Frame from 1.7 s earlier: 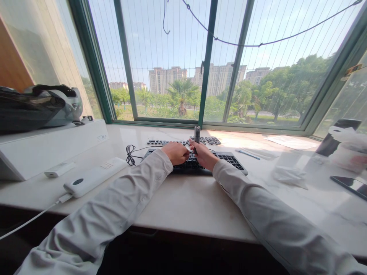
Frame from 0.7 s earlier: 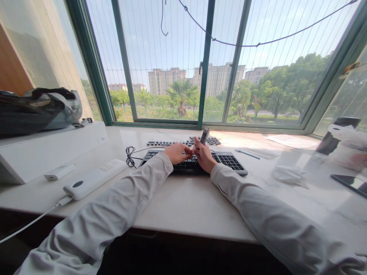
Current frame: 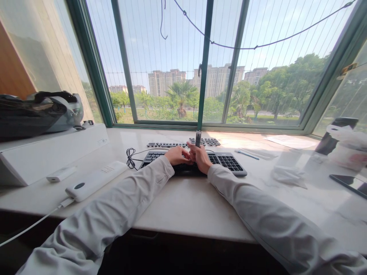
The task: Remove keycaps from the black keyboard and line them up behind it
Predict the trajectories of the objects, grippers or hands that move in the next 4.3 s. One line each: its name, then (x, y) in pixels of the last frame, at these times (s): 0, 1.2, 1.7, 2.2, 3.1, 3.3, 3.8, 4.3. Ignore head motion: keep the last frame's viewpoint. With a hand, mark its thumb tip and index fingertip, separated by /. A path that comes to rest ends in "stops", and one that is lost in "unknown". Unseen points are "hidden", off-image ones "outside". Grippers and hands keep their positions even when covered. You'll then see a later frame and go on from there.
dark handheld keycap puller: (198, 141) (210, 138) (198, 148) (202, 145) (207, 149) stops
small black keycap: hidden (191, 151) (189, 150) (185, 147) (178, 136) (182, 138) (183, 145) (183, 145)
left hand: (193, 164)/(190, 162) (192, 154)/(191, 151) (190, 153)/(188, 150) (186, 150)/(186, 146) (181, 138)/(180, 137) (184, 140)/(183, 138) (185, 143)/(185, 142) (185, 143)/(185, 142)
right hand: (188, 143)/(195, 154) (202, 136)/(205, 145) (192, 152)/(195, 154) (203, 146)/(204, 149) (212, 153)/(211, 149) stops

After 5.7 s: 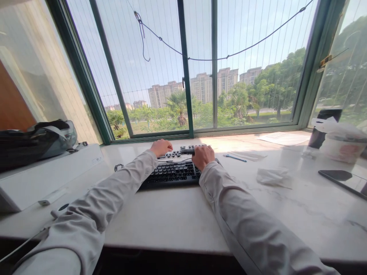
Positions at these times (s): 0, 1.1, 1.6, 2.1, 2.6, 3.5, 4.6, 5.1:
dark handheld keycap puller: (189, 151) (179, 153) (177, 154) (171, 150) (172, 151) (175, 149) (174, 148) (172, 148)
left hand: (172, 151)/(172, 151) (170, 166)/(172, 170) (169, 167)/(167, 172) (165, 168)/(164, 173) (166, 167)/(164, 172) (169, 168)/(169, 169) (172, 171)/(173, 171) (169, 172)/(169, 171)
right hand: (195, 153)/(196, 155) (172, 147)/(175, 155) (169, 151)/(173, 157) (165, 153)/(167, 158) (164, 150)/(169, 157) (166, 150)/(172, 158) (165, 149)/(171, 158) (164, 151)/(169, 159)

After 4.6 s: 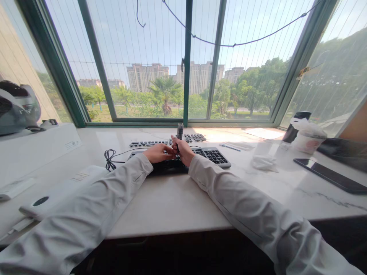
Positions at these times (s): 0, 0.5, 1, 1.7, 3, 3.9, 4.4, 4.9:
dark handheld keycap puller: (179, 134) (177, 134) (178, 135) (179, 136) (178, 138) (178, 141) (178, 141) (189, 144)
small black keycap: hidden hidden hidden hidden hidden (169, 140) (172, 146) (167, 143)
left hand: (177, 158)/(176, 158) (174, 158)/(171, 158) (173, 159)/(173, 159) (176, 159)/(173, 160) (175, 159)/(171, 159) (174, 144)/(172, 142) (175, 148)/(174, 145) (171, 147)/(167, 143)

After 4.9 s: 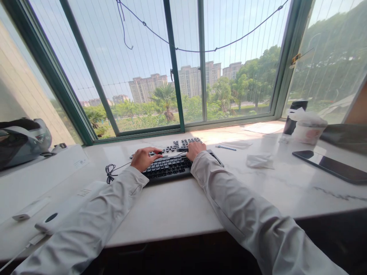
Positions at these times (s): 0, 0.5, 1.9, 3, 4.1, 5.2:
dark handheld keycap puller: (183, 150) (183, 152) (182, 152) (168, 146) (167, 147) (165, 145)
small black keycap: (160, 153) (156, 143) hidden hidden hidden hidden
left hand: (164, 156)/(161, 152) (160, 144)/(158, 143) (166, 143)/(165, 141) (165, 164)/(166, 165) (161, 164)/(160, 167) (164, 168)/(164, 167)
right hand: (190, 153)/(190, 150) (188, 155)/(187, 151) (188, 154)/(188, 151) (159, 146)/(161, 150) (158, 148)/(160, 152) (157, 149)/(163, 155)

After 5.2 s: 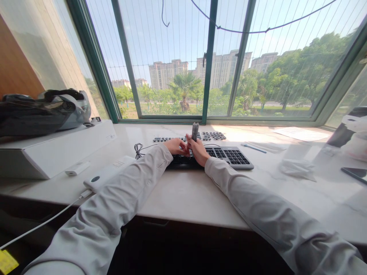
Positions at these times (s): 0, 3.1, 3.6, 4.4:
dark handheld keycap puller: (195, 133) (192, 134) (214, 126) (216, 127)
small black keycap: hidden hidden (187, 149) (182, 140)
left hand: (189, 156)/(188, 155) (188, 157)/(188, 154) (189, 152)/(187, 149) (185, 144)/(183, 140)
right hand: (186, 135)/(190, 143) (184, 139)/(188, 146) (203, 127)/(210, 134) (205, 128)/(212, 136)

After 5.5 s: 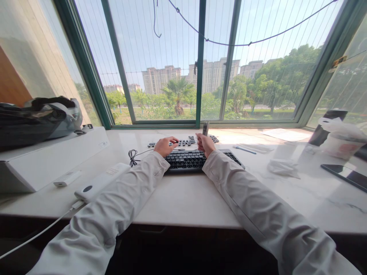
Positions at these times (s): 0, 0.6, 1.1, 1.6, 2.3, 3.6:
dark handheld keycap puller: (205, 131) (191, 141) (191, 146) (197, 147) (197, 148) hidden
small black keycap: (175, 144) (183, 145) (180, 143) (173, 136) hidden hidden
left hand: (179, 144)/(179, 142) (186, 147)/(185, 144) (182, 145)/(181, 142) (176, 138)/(174, 137) (178, 142)/(177, 141) (182, 156)/(181, 156)
right hand: (196, 134)/(202, 141) (186, 145)/(193, 150) (196, 150)/(198, 149) (203, 150)/(203, 148) (203, 150)/(203, 149) unknown

